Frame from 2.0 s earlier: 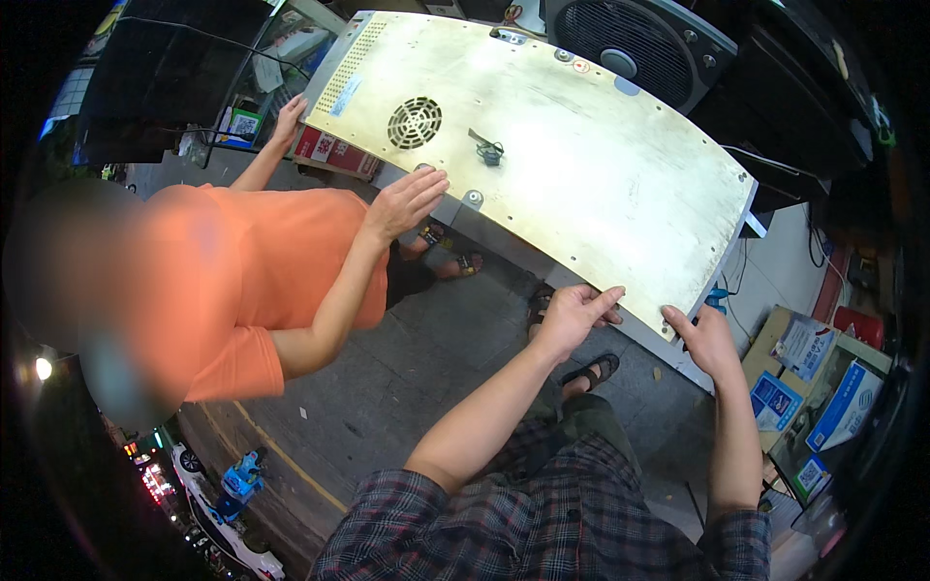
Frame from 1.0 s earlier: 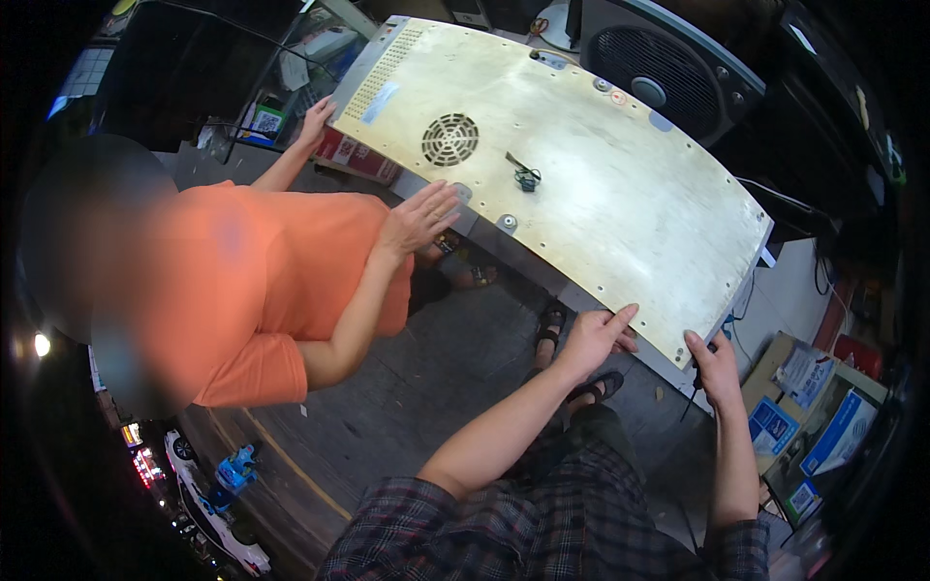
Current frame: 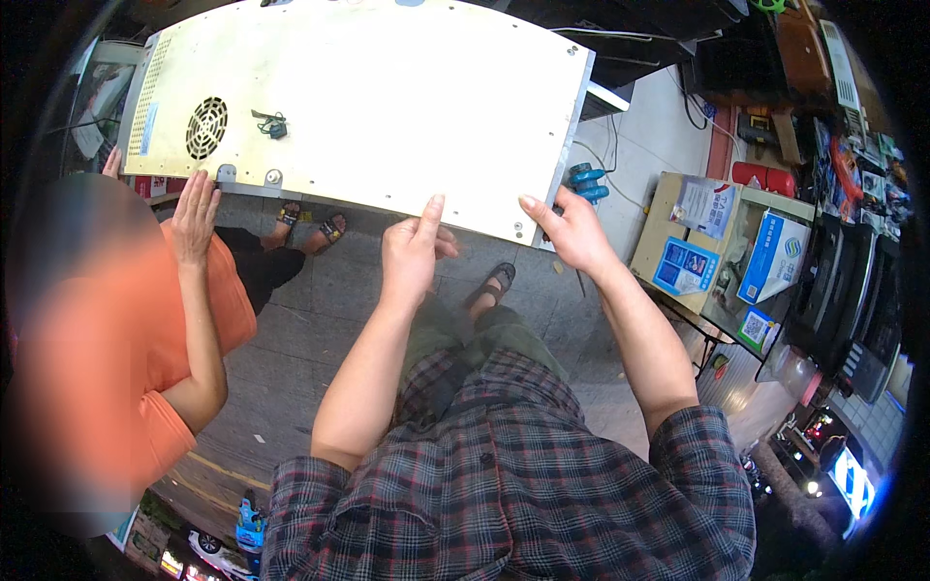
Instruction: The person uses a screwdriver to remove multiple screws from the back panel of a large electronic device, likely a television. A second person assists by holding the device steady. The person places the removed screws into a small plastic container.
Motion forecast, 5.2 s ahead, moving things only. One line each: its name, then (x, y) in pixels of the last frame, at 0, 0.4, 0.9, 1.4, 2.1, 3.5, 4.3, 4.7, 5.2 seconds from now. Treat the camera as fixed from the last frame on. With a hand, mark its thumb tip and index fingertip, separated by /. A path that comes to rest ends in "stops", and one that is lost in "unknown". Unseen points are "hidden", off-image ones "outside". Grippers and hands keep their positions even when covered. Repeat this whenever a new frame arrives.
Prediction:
screwdriver with black and orange handle: (577, 273) (582, 276) (567, 249) (552, 221) (546, 224) (630, 351) (618, 327) (617, 319) (620, 298)
left hand: (440, 202)/(446, 240) (416, 233)/(432, 145) (427, 223)/(449, 145) (436, 232)/(461, 160) (437, 243)/(462, 171) (527, 257)/(553, 253) (520, 252)/(547, 249) stops
right hand: (524, 201)/(532, 199) (523, 202)/(530, 198) (518, 203)/(529, 201) (522, 209)/(531, 210) (521, 212)/(526, 207) (633, 474)/(645, 459) (627, 437)/(636, 432) (630, 428)/(639, 418) (631, 425)/(657, 370)

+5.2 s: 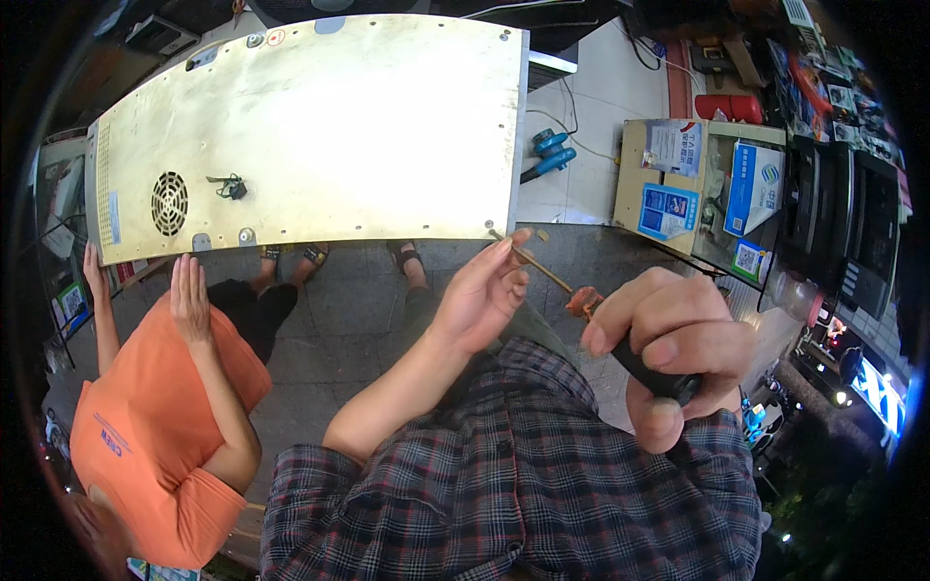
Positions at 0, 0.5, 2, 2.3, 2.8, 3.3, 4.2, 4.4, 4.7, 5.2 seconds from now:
screwdriver with black and orange handle: (587, 304) (551, 283) (565, 292) (560, 297) (556, 306) (551, 297) (565, 295) (544, 302) (552, 298) (568, 294)
small metal screw: (491, 231) (470, 240) (476, 241) (480, 244) (483, 245) (479, 249) (486, 246) (478, 252) (489, 251) (526, 243)
left hand: (497, 244)/(524, 236) (455, 248)/(485, 247) (460, 192)/(487, 188) (459, 193)/(486, 189) (462, 195)/(488, 191) (457, 192)/(489, 189) stops
right hand: (618, 414)/(630, 366) (611, 356)/(579, 332) (619, 371)/(616, 325) (599, 382)/(591, 337) (580, 387)/(553, 347) (581, 367)/(570, 340) (569, 365)/(570, 335) (570, 373)/(560, 346) stops

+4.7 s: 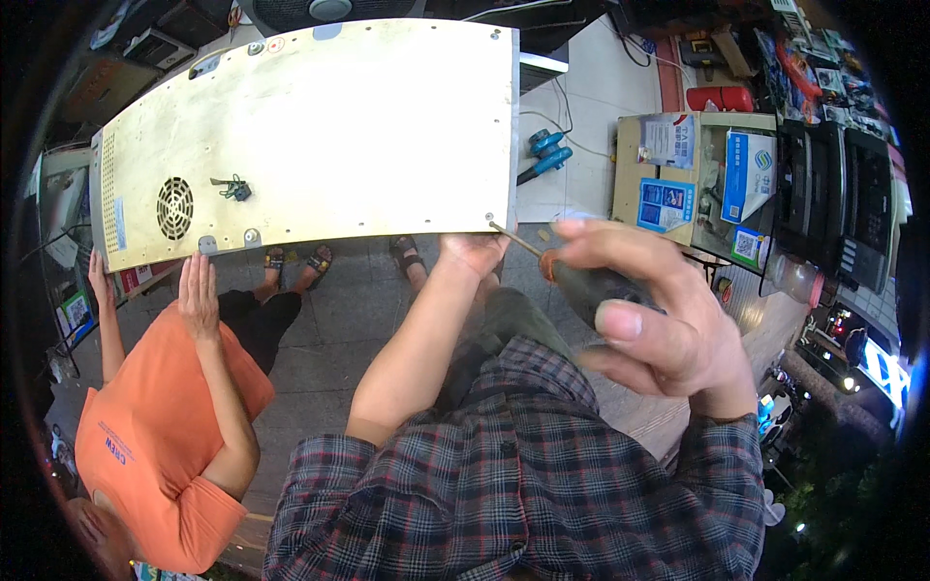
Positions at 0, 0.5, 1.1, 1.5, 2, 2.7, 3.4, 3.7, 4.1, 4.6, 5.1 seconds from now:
screwdriver with black and orange handle: (554, 264) (568, 258) (595, 277) (612, 290) (736, 313) (811, 340) (814, 328) (815, 328) (820, 335) (807, 375) (749, 330)
small metal screw: (491, 222) (526, 211) hidden hidden hidden hidden hidden hidden hidden hidden hidden
small metal screw: hidden hidden hidden hidden hidden hidden hidden hidden (818, 310) (811, 328) (713, 295)
left hand: (454, 194)/(486, 192) (455, 194)/(485, 190) (447, 198)/(474, 196) (445, 200)/(471, 198) (430, 216)/(454, 214) (429, 285)/(427, 293) (446, 295)/(444, 301) (452, 284)/(446, 285) (588, 265)/(576, 259) (771, 272)/(769, 278) (615, 269)/(617, 283)
right hand: (577, 342)/(569, 299) (579, 339)/(563, 297) (591, 326)/(616, 273) (590, 347)/(608, 305) (711, 327)/(761, 292) (811, 361)/(824, 365) (813, 340)/(825, 345) (813, 339)/(825, 345) (818, 351)/(830, 356) (810, 411)/(821, 403) (772, 354)/(778, 335)

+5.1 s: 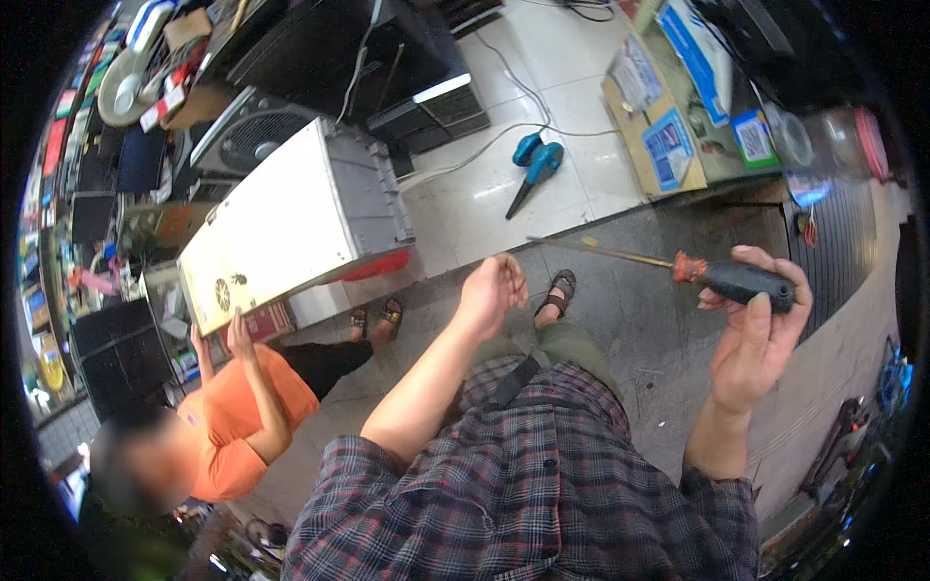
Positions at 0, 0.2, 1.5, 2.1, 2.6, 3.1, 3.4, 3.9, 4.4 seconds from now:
screwdriver with black and orange handle: (690, 269) (558, 260) (271, 214) (256, 126) (241, 124) (202, 136) (201, 138) (216, 127) (234, 113)
small metal screw: (529, 238) (417, 272) (267, 235) (263, 145) (262, 146) (208, 168) (209, 173) (225, 170) (244, 164)
left hand: (502, 256)/(517, 270) (461, 293)/(478, 281) (313, 244)/(320, 239) (306, 135)/(315, 122) (306, 132)/(312, 118) (274, 121)/(272, 112) (261, 122)/(258, 108) stops
right hand: (767, 302)/(783, 255) (636, 268)/(660, 203) (243, 225)/(253, 141) (270, 124)/(245, 95) (250, 115)/(228, 91) (186, 118)/(183, 103) (174, 120)/(179, 103) (206, 115)/(200, 95) (218, 91)/(213, 73)

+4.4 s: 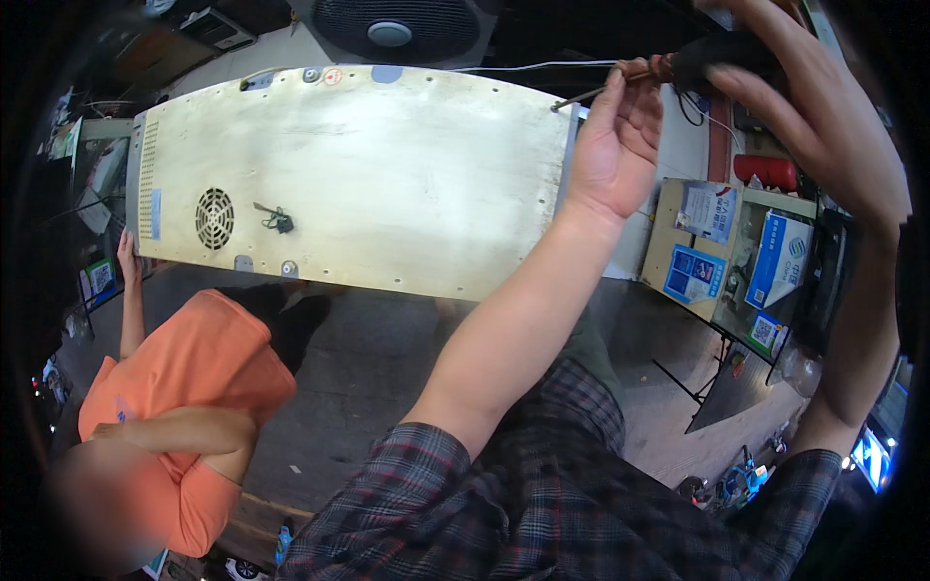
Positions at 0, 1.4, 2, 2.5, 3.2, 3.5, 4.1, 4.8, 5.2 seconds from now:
screwdriver with black and orange handle: (663, 67) (666, 66) (661, 65) (652, 61) (666, 73) (663, 71) (671, 79) (652, 76) (629, 78)
small metal screw: (554, 107) (552, 106) (555, 110) (557, 109) (571, 107) (579, 110) (586, 110) (589, 109) (595, 110)
left hand: (612, 77)/(627, 65) (608, 78)/(624, 70) (606, 77)/(622, 73) (595, 77)/(615, 77) (617, 284)/(642, 299) (466, 267)/(495, 262) (449, 250)/(470, 243) stops
right hand: (734, 66)/(733, 23) (725, 59)/(727, 19) (718, 58)/(733, 26) (708, 38)/(743, 24) (726, 67)/(734, 33) (735, 83)/(733, 39) (698, 51)/(706, 29) (702, 41)/(704, 11) (700, 32)/outside

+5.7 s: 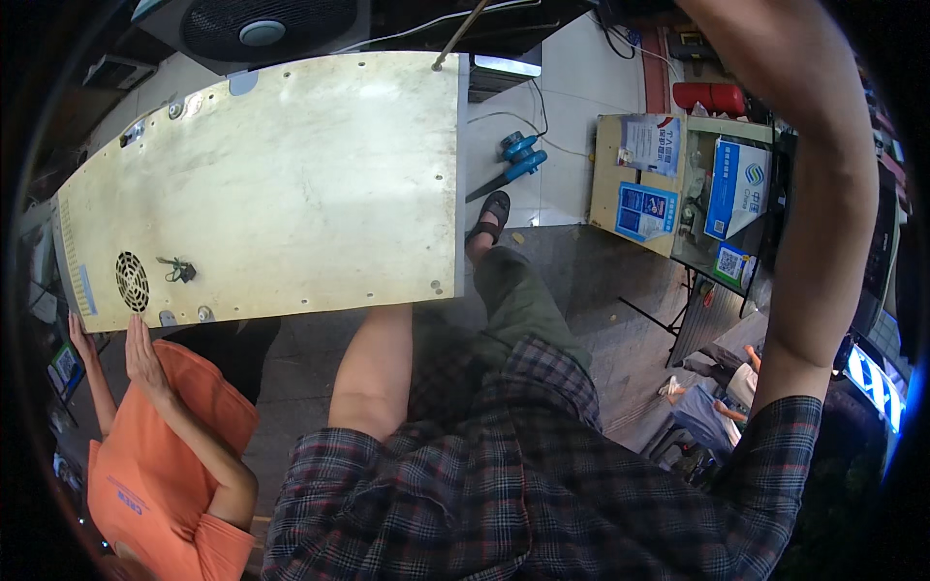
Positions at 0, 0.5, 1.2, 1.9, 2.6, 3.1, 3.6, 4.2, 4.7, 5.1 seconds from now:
screwdriver with black and orange handle: (478, 9) outside outside (727, 348) (776, 408) (791, 367) (790, 361) (790, 359) (785, 405) (754, 400)
small metal screw: (436, 65) (427, 64) (415, 62) hidden hidden hidden hidden hidden hidden hidden
left hand: (371, 239)/(392, 228) (370, 238)/(391, 227) (376, 241)/(396, 231) (337, 312)/(333, 316) (522, 285)/(515, 280) (395, 323)/(392, 329) (413, 335)/(406, 341) (439, 320)/(431, 319) (733, 307)/(722, 293) (720, 310)/(719, 300)

